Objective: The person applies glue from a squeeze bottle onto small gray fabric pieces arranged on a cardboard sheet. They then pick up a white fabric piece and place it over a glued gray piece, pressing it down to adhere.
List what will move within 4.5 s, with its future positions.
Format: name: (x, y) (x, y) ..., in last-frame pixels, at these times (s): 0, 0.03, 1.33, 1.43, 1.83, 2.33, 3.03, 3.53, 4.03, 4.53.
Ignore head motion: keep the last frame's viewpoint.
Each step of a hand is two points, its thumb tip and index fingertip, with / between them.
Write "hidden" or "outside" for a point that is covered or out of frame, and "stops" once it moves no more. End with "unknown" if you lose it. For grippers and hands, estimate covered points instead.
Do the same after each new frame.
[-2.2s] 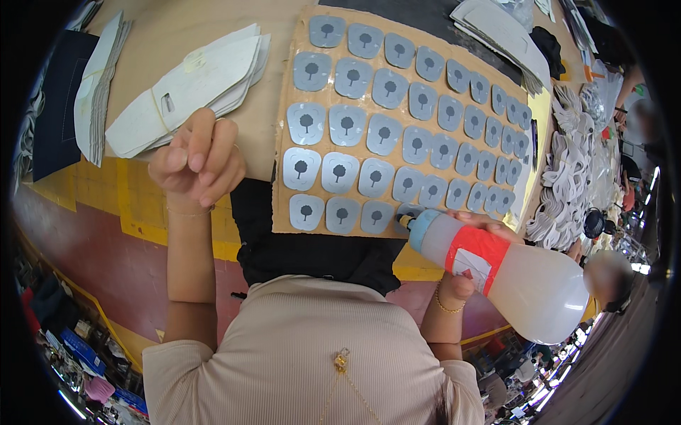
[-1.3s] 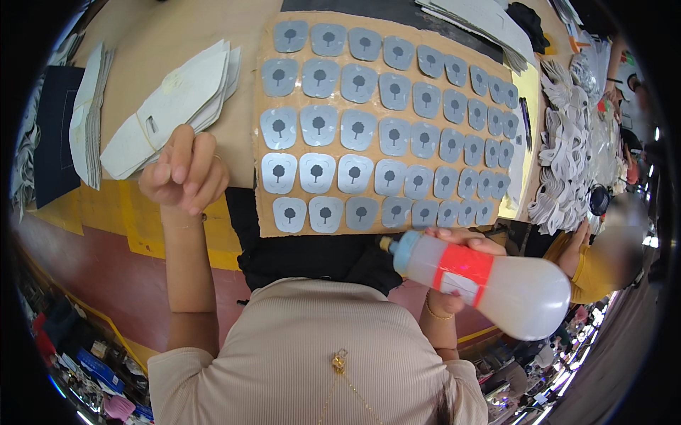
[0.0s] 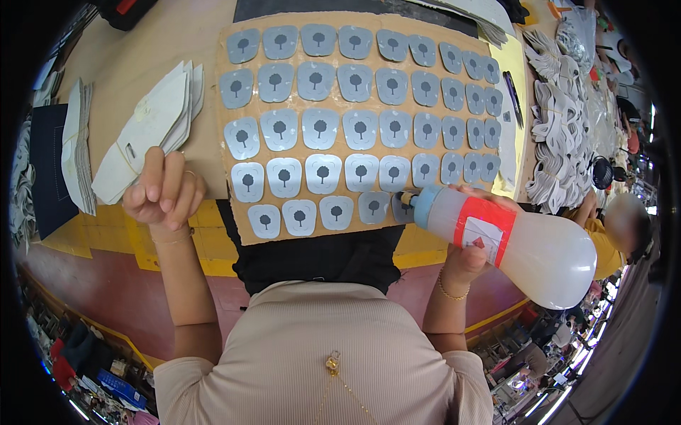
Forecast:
squeeze glue bottle with red label: (502, 238) (502, 236) (531, 231) (526, 238) (502, 237) (532, 221) (500, 240) (500, 232) (485, 237) (494, 235)
right hand: (480, 249)/(504, 194) (484, 249)/(502, 192) (541, 264)/(523, 197) (513, 263)/(517, 198) (443, 265)/(492, 191) (532, 261)/(515, 180) (462, 252)/(497, 191) (474, 253)/(494, 187) (457, 259)/(485, 187) (474, 255)/(484, 194)

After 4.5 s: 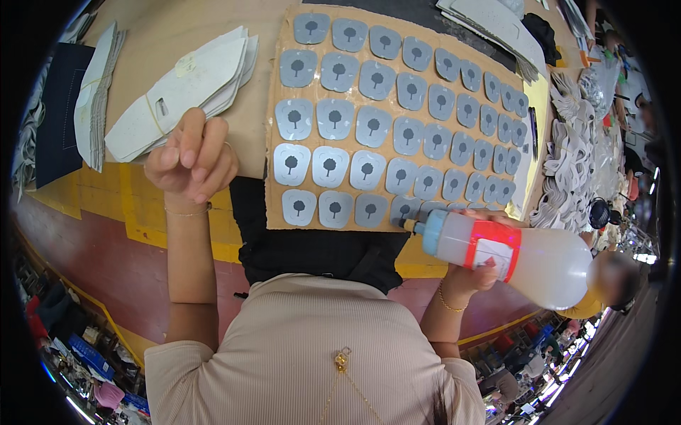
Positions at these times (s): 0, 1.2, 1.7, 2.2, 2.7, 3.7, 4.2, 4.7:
squeeze glue bottle with red label: (508, 255) (503, 249) (494, 252) (469, 274) (471, 254) (463, 260) (458, 254) (446, 238)
right hand: (491, 271)/(502, 218) (472, 263)/(500, 206) (467, 277)/(484, 213) (438, 295)/(467, 227) (405, 282)/(459, 200) (419, 295)/(457, 210) (421, 297)/(460, 205) (407, 281)/(437, 191)

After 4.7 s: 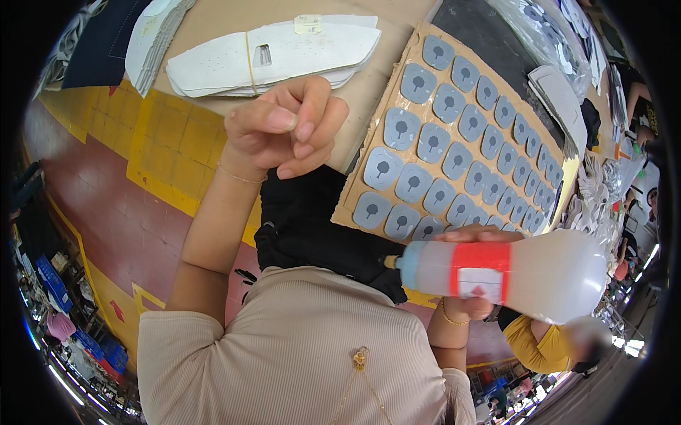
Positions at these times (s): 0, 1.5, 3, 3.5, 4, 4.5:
squeeze glue bottle with red label: (498, 272) (487, 269) (467, 281) (550, 256) (539, 139) (542, 130)
right hand: (464, 300)/(496, 233) (439, 306)/(481, 228) (408, 309)/(473, 227) (562, 303)/(538, 221) (481, 154)/(496, 120) (530, 140)/(514, 103)

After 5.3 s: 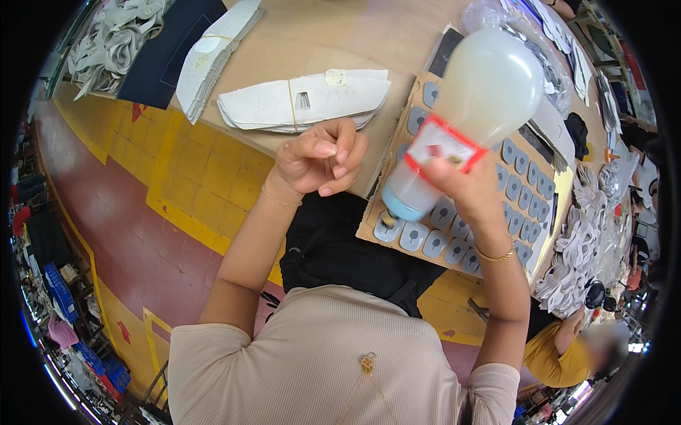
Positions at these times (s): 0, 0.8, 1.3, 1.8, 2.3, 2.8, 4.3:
squeeze glue bottle with red label: (463, 127) (519, 175) (520, 163) (518, 169) (532, 192) (537, 195) (536, 210)
right hand: (430, 157)/(435, 124) (477, 191)/(491, 165) (487, 176)/(499, 147) (514, 190)/(502, 151) (495, 202)/(512, 175) (531, 209)/(524, 177) (523, 227)/(525, 192)

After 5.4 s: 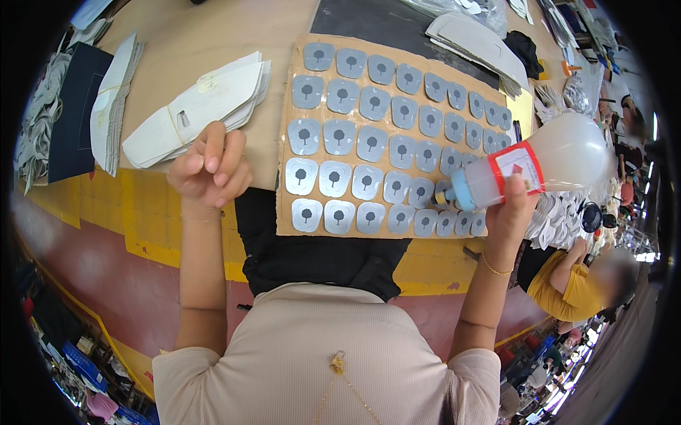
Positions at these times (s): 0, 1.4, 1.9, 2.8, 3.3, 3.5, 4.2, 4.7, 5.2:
squeeze glue bottle with red label: (527, 168) (553, 92) (560, 89) stops
cardboard sheet covered with gray patches: (398, 143) (405, 153) (408, 136) (461, 14) (531, 212) (564, 229) (554, 197) (553, 200) (563, 199)
left hand: (194, 160)/(207, 166) (270, 200)/(278, 213) (268, 171)/(284, 157) outside (471, 155)/(465, 147) (536, 141)/(533, 139) (447, 70)/(445, 60) (472, 45)/(472, 23) (469, 46)/(470, 28)
right hand: (517, 177)/(514, 145) (562, 92)/(562, 80) (522, 167)/(523, 157) (586, 139)/(564, 108) (546, 282)/(541, 263) (554, 290)/(553, 273) (559, 253)/(554, 249) (558, 251)/(554, 252) (572, 258)/(572, 262)

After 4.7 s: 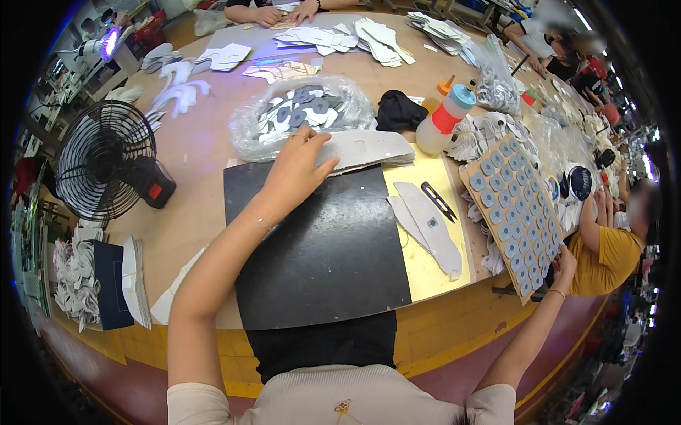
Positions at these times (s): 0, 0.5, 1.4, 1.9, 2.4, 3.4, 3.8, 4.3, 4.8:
white fabric piece with cutout: hidden hidden (242, 295) (220, 316) (177, 303) (184, 338) (223, 349) (279, 358) (321, 370)
white fabric piece with cutout: hidden hidden (297, 240) (271, 266) (241, 239) (338, 198) (341, 208) stops
left hand: (332, 162)/(325, 139) (339, 157)/(331, 142) (194, 301)/(212, 287) (175, 331)/(190, 313) (131, 343)/(135, 328) (141, 346)/(144, 334) (179, 355)/(190, 345) (240, 361)/(254, 357) (280, 372)/(293, 372)
right hand: (562, 243)/(560, 246) (576, 241)/(578, 243) (427, 223)/(437, 210) (335, 260)/(321, 241) (277, 222)/(257, 216) (374, 212)/(364, 210) (355, 260)/(343, 246) (325, 298)/(327, 271) (347, 365)/(334, 321)

